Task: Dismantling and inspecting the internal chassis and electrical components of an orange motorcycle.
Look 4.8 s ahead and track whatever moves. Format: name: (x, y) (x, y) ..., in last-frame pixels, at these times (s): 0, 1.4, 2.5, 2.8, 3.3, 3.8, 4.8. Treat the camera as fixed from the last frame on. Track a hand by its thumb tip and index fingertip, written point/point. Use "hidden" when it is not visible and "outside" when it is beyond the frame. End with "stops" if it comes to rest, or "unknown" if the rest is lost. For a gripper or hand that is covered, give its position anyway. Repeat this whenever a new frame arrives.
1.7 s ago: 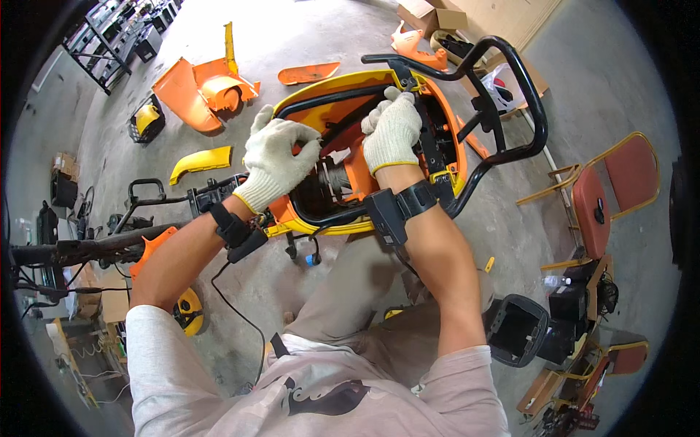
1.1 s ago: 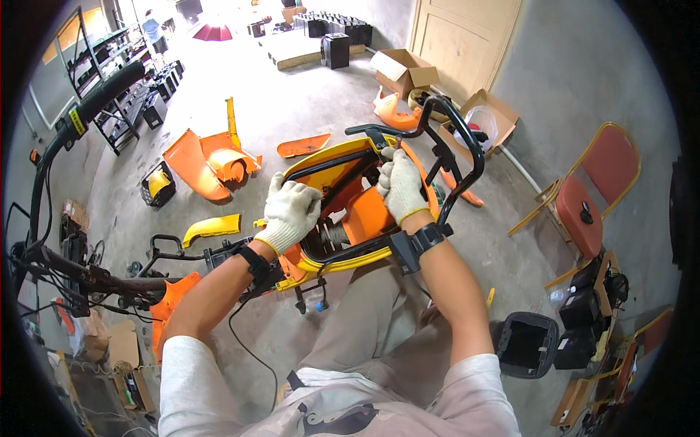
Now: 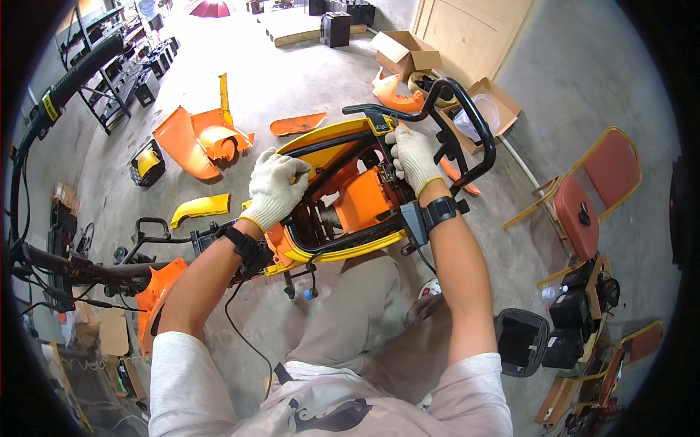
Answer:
small metal wrench: (392, 125) (388, 135) (388, 131) (388, 123) (386, 129) (385, 131) (378, 134)
left hand: (303, 175)/(303, 170) (318, 186)/(312, 184) (320, 179)/(311, 181) stops
right hand: (400, 129)/(389, 141) (389, 140)/(378, 153) (391, 137)/(374, 144) (395, 130)/(378, 142) (393, 134)/(382, 148) (393, 137)/(383, 153) (365, 132)/(348, 141)

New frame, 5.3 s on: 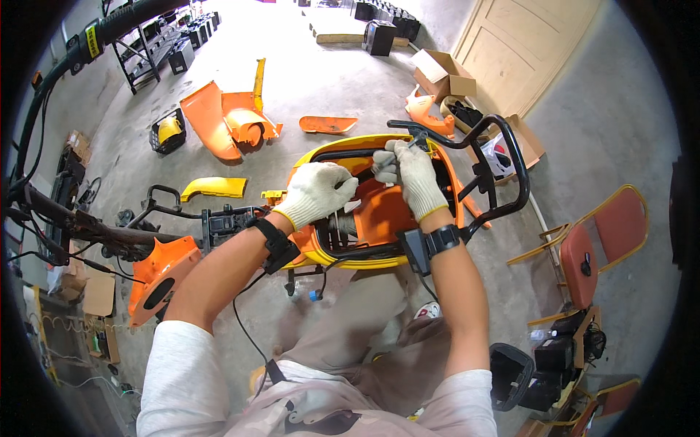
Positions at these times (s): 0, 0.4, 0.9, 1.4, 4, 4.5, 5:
small metal wrench: (413, 142) (427, 140) (420, 143) stops
right hand: (400, 141)/(386, 146) (425, 139)/(428, 138) (417, 145)/(422, 142) stops

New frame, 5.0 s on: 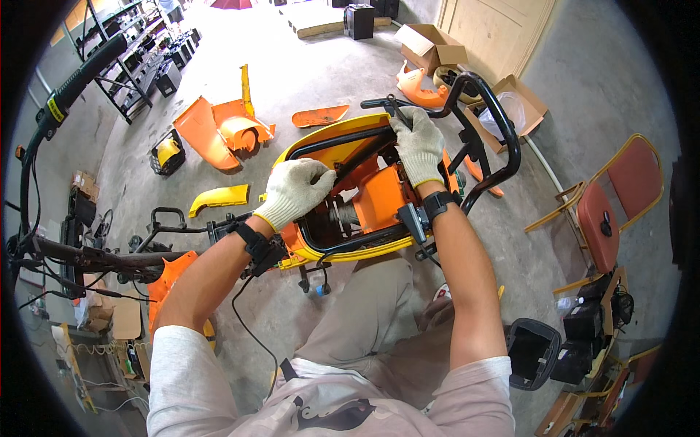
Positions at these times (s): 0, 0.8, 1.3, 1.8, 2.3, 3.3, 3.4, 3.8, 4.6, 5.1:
right hand: (394, 119)/(401, 114) (394, 122)/(401, 115) (395, 122)/(400, 115) (395, 123)/(399, 115) (395, 122)/(400, 115) (395, 124)/(400, 115) (395, 123)/(401, 116) (395, 123)/(401, 115) (394, 121)/(400, 117) (411, 136)/(413, 133)

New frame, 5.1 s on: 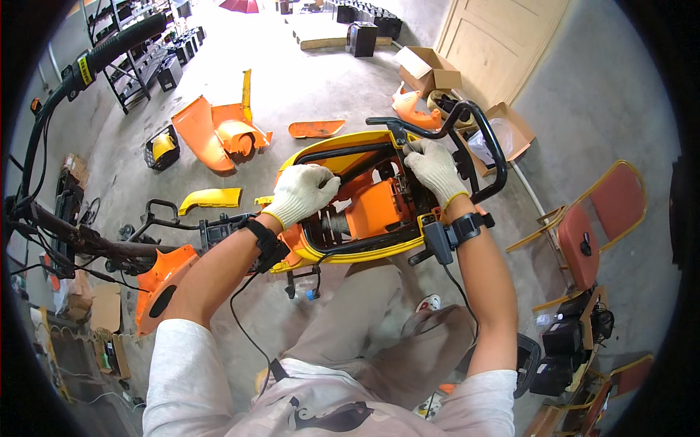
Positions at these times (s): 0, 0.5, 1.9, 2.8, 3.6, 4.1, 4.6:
right hand: (409, 153)/(410, 151) (416, 149)/(411, 163) (413, 149)/(410, 162) (395, 146)/(383, 148) (402, 144)/(395, 149) (410, 146)/(409, 139) (406, 146)/(407, 138)

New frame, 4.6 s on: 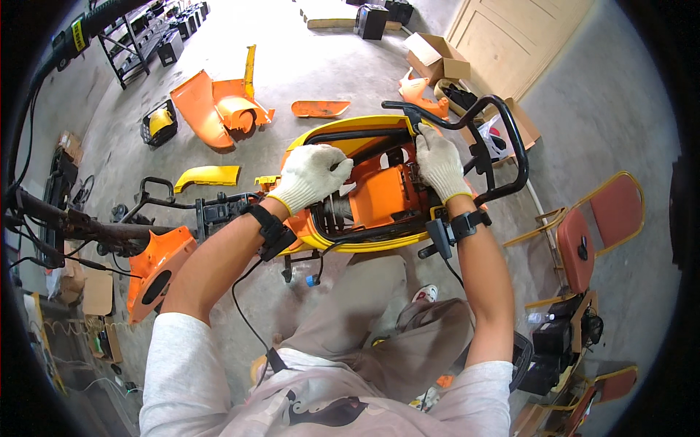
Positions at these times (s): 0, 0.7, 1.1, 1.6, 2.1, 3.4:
small metal wrench: (418, 128) (371, 202) (396, 171) (423, 136) (412, 135) (413, 129)
left hand: (350, 164)/(340, 166) (351, 167)/(341, 166) (399, 185)/(402, 205) (421, 141)/(424, 153) (416, 144)/(420, 158) (409, 140)/(410, 151)
right hand: (421, 134)/(422, 125) (384, 166)/(377, 155) (395, 182)/(389, 166) (431, 178)/(437, 163) (431, 182)/(433, 171) (432, 178)/(432, 175)

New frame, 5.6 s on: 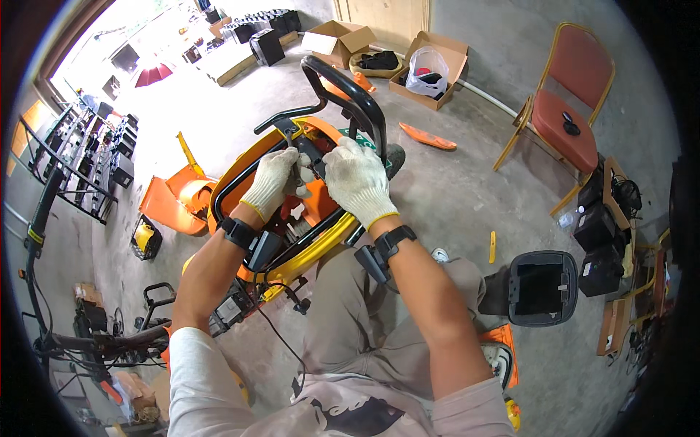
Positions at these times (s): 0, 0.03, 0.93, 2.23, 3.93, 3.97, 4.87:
small metal wrench: (293, 162) (293, 162) (282, 145) (268, 129) (284, 157) (285, 157) (286, 169)
left hand: (295, 148)/(306, 161) (294, 148)/(305, 161) (277, 146)/(286, 163) (261, 134)/(257, 135) (287, 148)/(293, 158) stops

